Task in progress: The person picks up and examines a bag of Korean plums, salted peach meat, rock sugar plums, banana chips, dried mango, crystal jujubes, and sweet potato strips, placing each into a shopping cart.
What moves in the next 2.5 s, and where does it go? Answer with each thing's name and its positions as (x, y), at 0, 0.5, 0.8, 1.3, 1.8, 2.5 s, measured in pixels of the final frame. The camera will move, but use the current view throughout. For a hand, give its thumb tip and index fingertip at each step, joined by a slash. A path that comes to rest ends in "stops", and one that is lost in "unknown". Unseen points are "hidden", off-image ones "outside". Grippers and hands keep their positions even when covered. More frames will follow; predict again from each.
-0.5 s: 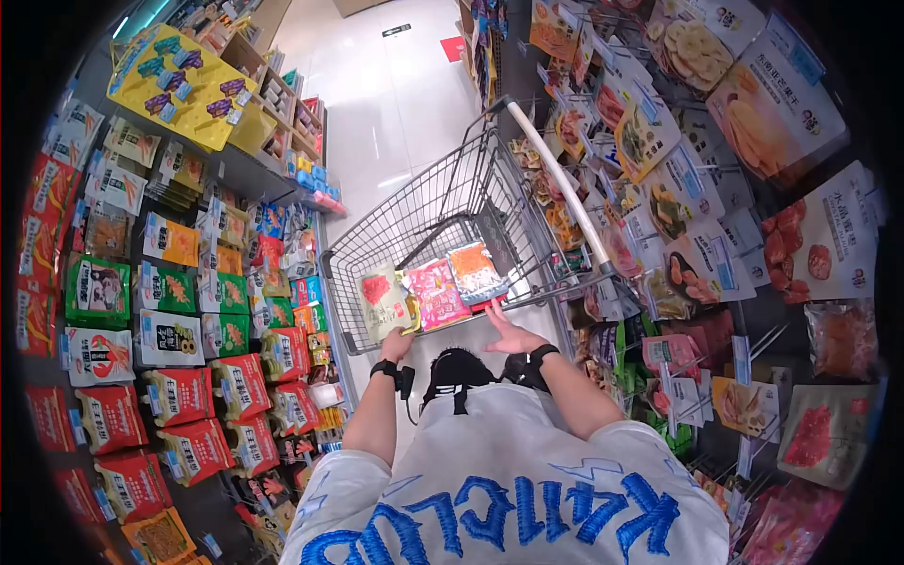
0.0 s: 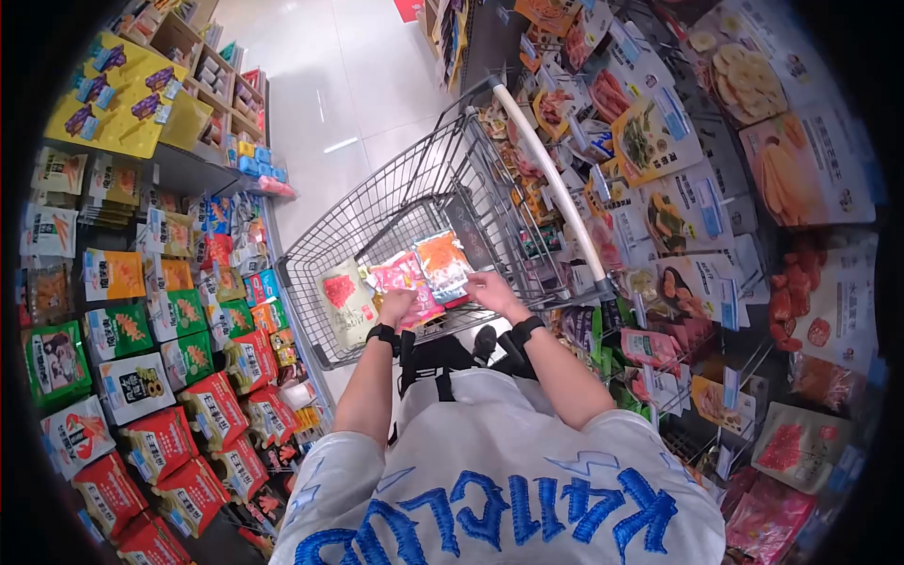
clear bag of orange sweet potato strips: (444, 266) (443, 263) (450, 270) (449, 281) (530, 388) (659, 460)
left hand: (416, 294)/(417, 297) (433, 289)/(434, 293) (437, 292)/(435, 295) (423, 282)/(413, 287) (512, 411)/(533, 370) (640, 527)/(660, 499)
right hand: (464, 286)/(468, 276) (444, 269)/(451, 278) (448, 283)/(449, 286) (446, 272)/(444, 277) (577, 435)/(559, 427) (631, 531)/(640, 518)

